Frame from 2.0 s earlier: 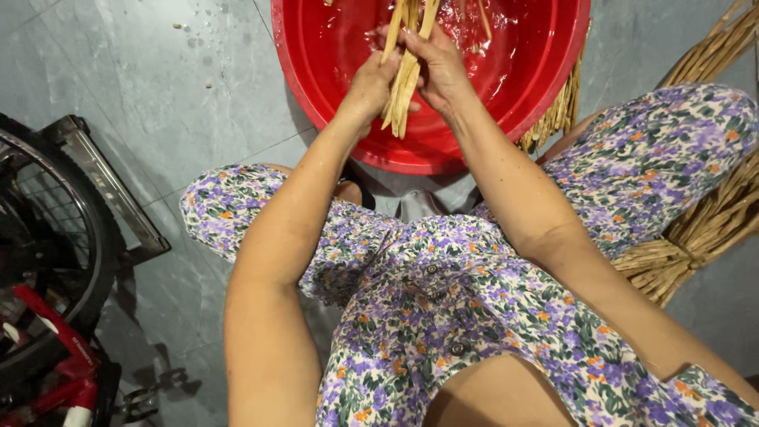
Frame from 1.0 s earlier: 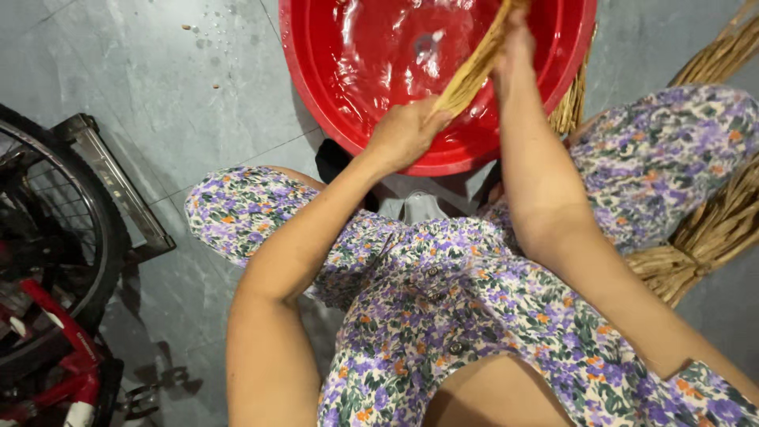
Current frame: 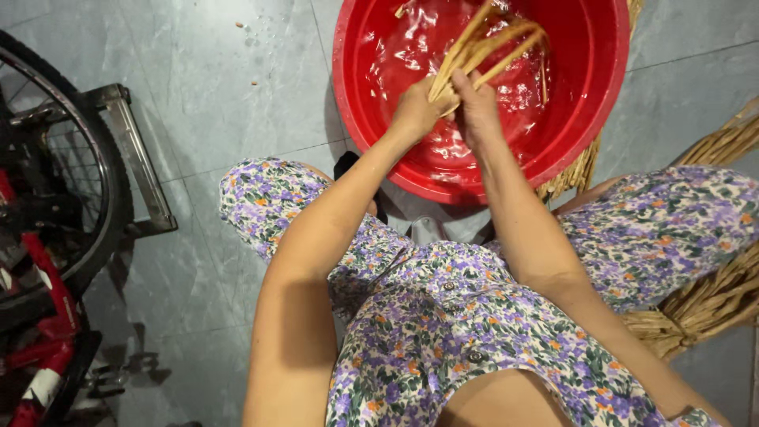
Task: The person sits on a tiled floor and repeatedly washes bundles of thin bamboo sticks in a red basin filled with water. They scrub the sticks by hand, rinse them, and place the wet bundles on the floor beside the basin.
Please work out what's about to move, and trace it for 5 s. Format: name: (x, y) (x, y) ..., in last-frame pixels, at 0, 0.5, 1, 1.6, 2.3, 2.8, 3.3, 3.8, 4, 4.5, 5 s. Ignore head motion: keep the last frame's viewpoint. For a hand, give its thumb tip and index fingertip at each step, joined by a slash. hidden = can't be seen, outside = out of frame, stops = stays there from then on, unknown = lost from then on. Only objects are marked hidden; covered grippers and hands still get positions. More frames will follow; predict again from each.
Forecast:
small bundle of tan bamboo sticks: (480, 45) (473, 60) (473, 78) (460, 76) (428, 85) (427, 80) (425, 62) (417, 60) (432, 62) (491, 83) (468, 60)
left hand: (457, 92)/(456, 87) (454, 92)/(460, 90) (457, 132)/(455, 140) (422, 103)/(423, 101) (352, 81)/(367, 88) (413, 144)/(408, 142) (421, 124)/(413, 132) (429, 120)/(424, 140) (467, 130)/(454, 146) (481, 131)/(470, 151) (441, 96)/(436, 113)
right hand: (472, 57)/(456, 60) (465, 71)/(457, 54) (459, 72)/(450, 72) (504, 50)/(469, 55) (544, 78)/(531, 81) (466, 114)/(462, 114) (430, 111)/(421, 106) (469, 115)/(490, 120) (433, 108)/(429, 116) (488, 52)/(481, 47) (520, 37)/(463, 32)

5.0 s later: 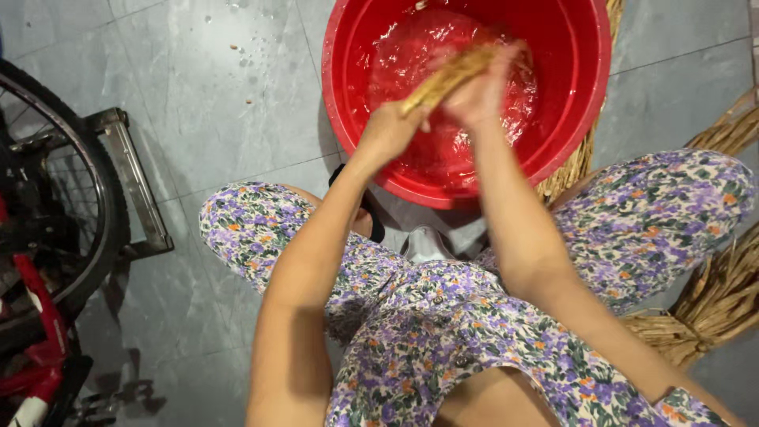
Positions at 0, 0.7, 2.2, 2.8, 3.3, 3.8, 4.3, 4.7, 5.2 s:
small bundle of tan bamboo sticks: (453, 74) (467, 104) (467, 104) (411, 78) (413, 83) hidden hidden hidden hidden
left hand: (429, 108)/(426, 126) (435, 119)/(442, 127) (475, 146)/(462, 169) (433, 128)/(429, 107) (421, 31)/(430, 43) outside outside outside outside
right hand: (502, 49)/(447, 48) (547, 74)/(525, 67) (456, 82)/(450, 78) (406, 87)/(402, 84) (430, 129)/(431, 90) unknown

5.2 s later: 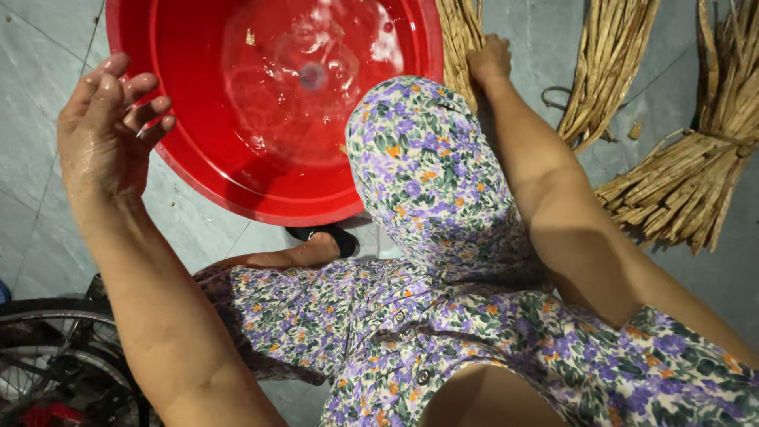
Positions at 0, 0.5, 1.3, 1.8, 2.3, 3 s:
small bundle of tan bamboo sticks: (470, 26) (473, 18) hidden hidden (345, 51) (345, 28)
left hand: (106, 75)/(119, 62) (125, 38)/(138, 28) (133, 69)/(136, 59) unknown
right hand: (469, 46)/(487, 30) (467, 50)/(475, 47) outside unknown

